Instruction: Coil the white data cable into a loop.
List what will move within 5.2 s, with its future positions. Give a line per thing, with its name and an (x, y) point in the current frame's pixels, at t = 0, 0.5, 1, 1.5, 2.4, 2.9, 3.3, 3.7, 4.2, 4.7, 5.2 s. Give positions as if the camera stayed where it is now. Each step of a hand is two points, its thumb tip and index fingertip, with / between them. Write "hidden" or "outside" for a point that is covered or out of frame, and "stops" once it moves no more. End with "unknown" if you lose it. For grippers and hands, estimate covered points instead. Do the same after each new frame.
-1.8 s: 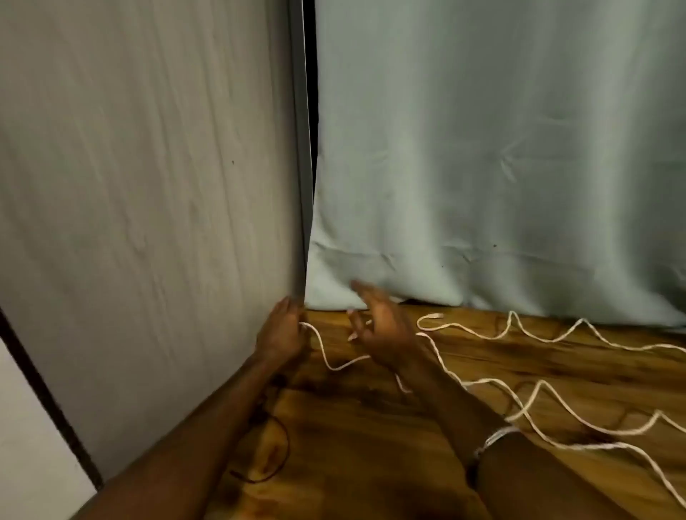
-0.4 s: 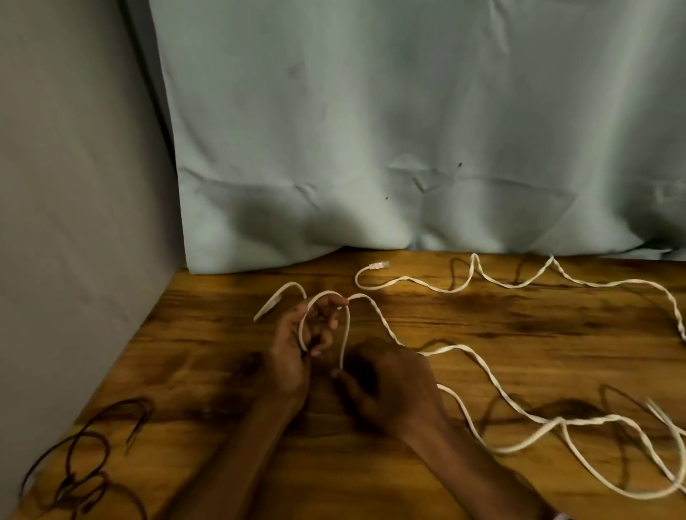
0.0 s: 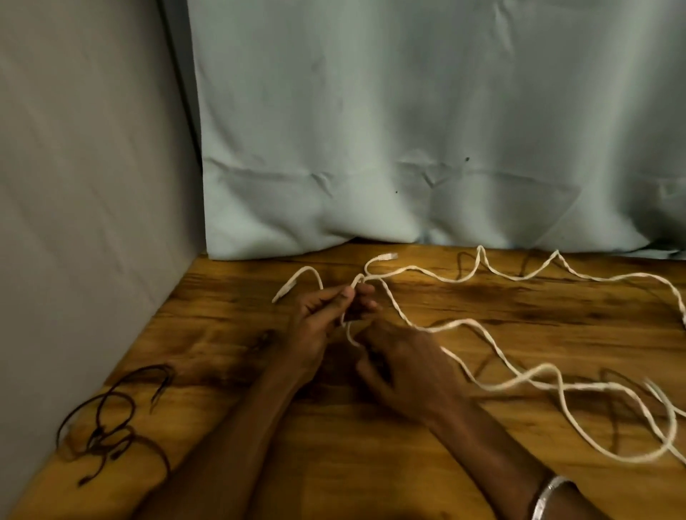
smooth white data cable: (352, 335) (367, 331) (380, 323) (384, 315) (372, 308) (373, 346) (375, 319) (345, 302) (355, 291) (370, 316) (371, 336)
left hand: (350, 289)/(371, 288) (369, 302)/(387, 318) (378, 305)/(378, 335) (375, 296)/(377, 322) (375, 299)/(393, 306) (379, 333)/(391, 345) (376, 301)/(375, 333) (339, 280)/(370, 278) (366, 298)/(375, 284) (377, 310)/(384, 327) (385, 314)/(389, 340)
right hand: (356, 355)/(349, 342) (389, 332)/(376, 313) (398, 314)/(392, 302) (397, 312)/(390, 288) (369, 339)/(375, 319) (378, 325)/(384, 302) (395, 307)/(381, 312) (366, 354)/(352, 323) (368, 347)/(358, 347) (368, 344)/(370, 326) (392, 318)/(386, 318)

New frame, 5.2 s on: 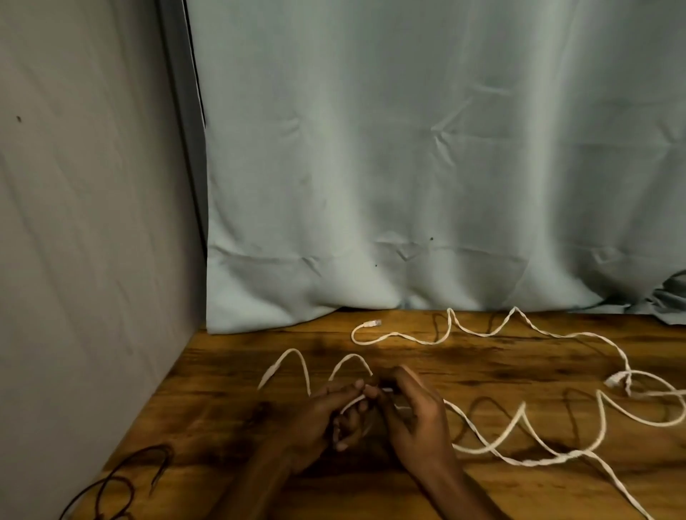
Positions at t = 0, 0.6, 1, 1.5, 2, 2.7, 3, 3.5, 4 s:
smooth white data cable: (356, 403) (374, 389) (373, 391) (311, 363) (326, 392) (369, 432) (367, 422) (365, 409) (331, 378)
twisted white data cable: (488, 445) (488, 445) (488, 445) (488, 445) (488, 445) (488, 445) (488, 445) (527, 495) (515, 436)
left hand: (367, 382)/(372, 406) (370, 376)/(384, 390) (363, 371)/(378, 401) (284, 339)/(303, 359) (322, 357)/(347, 373) (364, 387)/(369, 421) (354, 380)/(355, 412) (357, 372)/(360, 406) (315, 346)/(330, 378)
right hand: (373, 385)/(369, 385) (383, 389)/(396, 361) (388, 375)/(394, 357) (355, 424)/(333, 390) (341, 426)/(329, 411) (365, 392)/(357, 392) (389, 387)/(387, 372) (528, 491)/(549, 482) (400, 384)/(410, 385)

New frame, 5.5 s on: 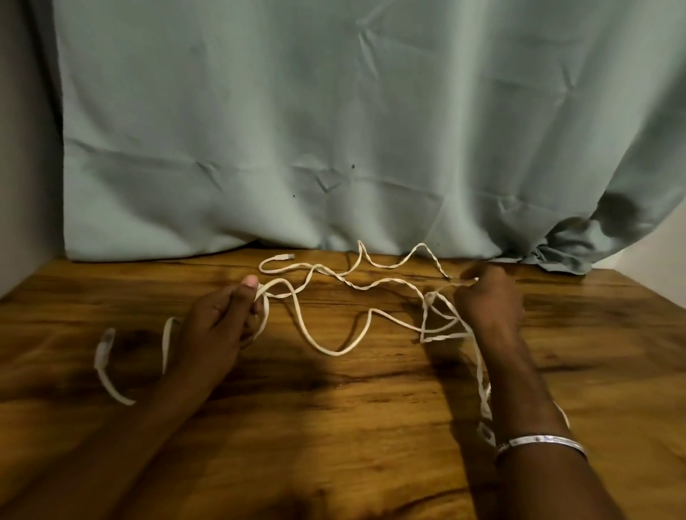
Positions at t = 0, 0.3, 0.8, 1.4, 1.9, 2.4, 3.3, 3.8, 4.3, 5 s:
smooth white data cable: (268, 303) (260, 296) (259, 295) (258, 297) (259, 296) (243, 280) (194, 259) (224, 283) (256, 302) (225, 295)
left hand: (249, 278)/(260, 312) (246, 272)/(257, 307) (243, 272)/(255, 309) (243, 270)/(253, 311) (242, 270)/(254, 308) (217, 256)/(238, 297) (150, 228)/(190, 264) (201, 246)/(224, 268) (234, 263)/(247, 304) (209, 259)/(241, 285)
right hand: (453, 291)/(459, 278) (497, 228)/(498, 217) (443, 281)/(446, 270) (426, 287)/(408, 294) (373, 299)/(385, 288) (402, 260)/(388, 281) (251, 326)/(239, 329) (224, 343)/(214, 348) (273, 293)/(257, 294) (226, 381)/(230, 384)

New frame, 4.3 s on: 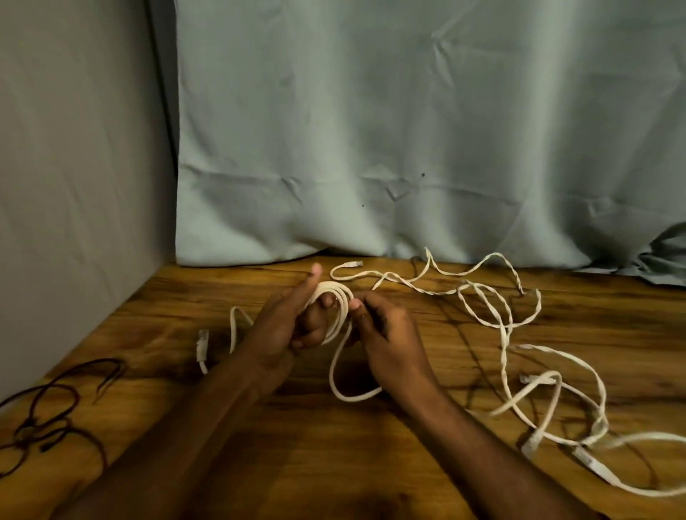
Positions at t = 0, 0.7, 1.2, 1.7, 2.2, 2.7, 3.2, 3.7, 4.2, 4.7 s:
smooth white data cable: (338, 306) (307, 299) (314, 312) (341, 327) (340, 336) (335, 330) (336, 342) (334, 336) (328, 341) (330, 314)
left hand: (321, 269)/(331, 307) (295, 265)/(320, 290) (321, 283)/(342, 299) (341, 293)/(357, 319) (339, 288)/(338, 324) (351, 297)/(333, 337) (340, 309)/(353, 344) (335, 283)/(335, 331) (346, 304)/(317, 338) (319, 270)/(340, 311)
right hand: (352, 298)/(337, 298) (309, 378)/(311, 381) (299, 352)/(299, 359) (348, 300)/(358, 291) (341, 305)/(330, 300) (341, 319)/(338, 306) (351, 331)/(331, 332) (344, 320)/(327, 327) (338, 330)/(315, 319) (337, 305)/(325, 309)

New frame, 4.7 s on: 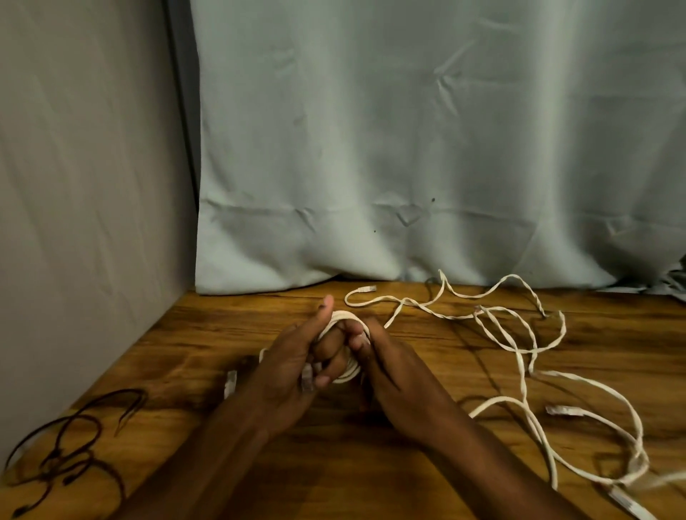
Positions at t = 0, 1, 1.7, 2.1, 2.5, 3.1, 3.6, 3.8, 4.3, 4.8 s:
smooth white data cable: (343, 343) (335, 350) (353, 372) (330, 324) (295, 313) (315, 323) (361, 357) (358, 366) (345, 355) (364, 360)
left hand: (332, 300)/(353, 341) (344, 320)/(350, 359) (354, 318)/(356, 364) (308, 284)/(320, 319) (271, 273)/(310, 275) (321, 295)/(344, 315) (337, 306)/(370, 368) (340, 307)/(379, 334) (334, 302)/(353, 347) (365, 332)/(370, 333)
right hand: (350, 335)/(339, 338) (349, 364)/(347, 346) (368, 336)/(371, 346) (369, 326)/(367, 335) (349, 386)/(326, 326) (317, 396)/(298, 392) (345, 348)/(358, 327) (341, 343)/(338, 332) (355, 327)/(342, 332) (372, 329)/(361, 329)

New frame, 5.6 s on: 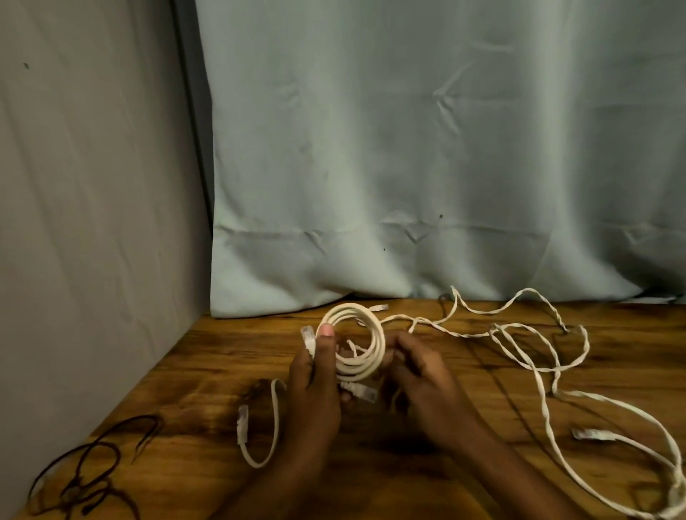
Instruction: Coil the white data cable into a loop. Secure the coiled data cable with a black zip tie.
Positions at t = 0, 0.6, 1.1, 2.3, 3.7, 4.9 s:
smooth white data cable: (352, 343) (337, 334) (352, 337) (306, 376) (302, 382) (304, 383)
bunch of black zip ties: (86, 477) (86, 477) (86, 477) (77, 489) (160, 478) (159, 475)
left hand: (330, 326)/(350, 337) (312, 331)/(328, 327) (338, 337)/(353, 352) (133, 494)/(139, 472) (190, 492)/(193, 465) (81, 455)/(91, 480)
right hand: (376, 356)/(363, 346) (339, 373)/(332, 336) (361, 350)/(347, 365) (316, 399)/(299, 400) (314, 398)/(298, 403) (313, 394)/(300, 396)

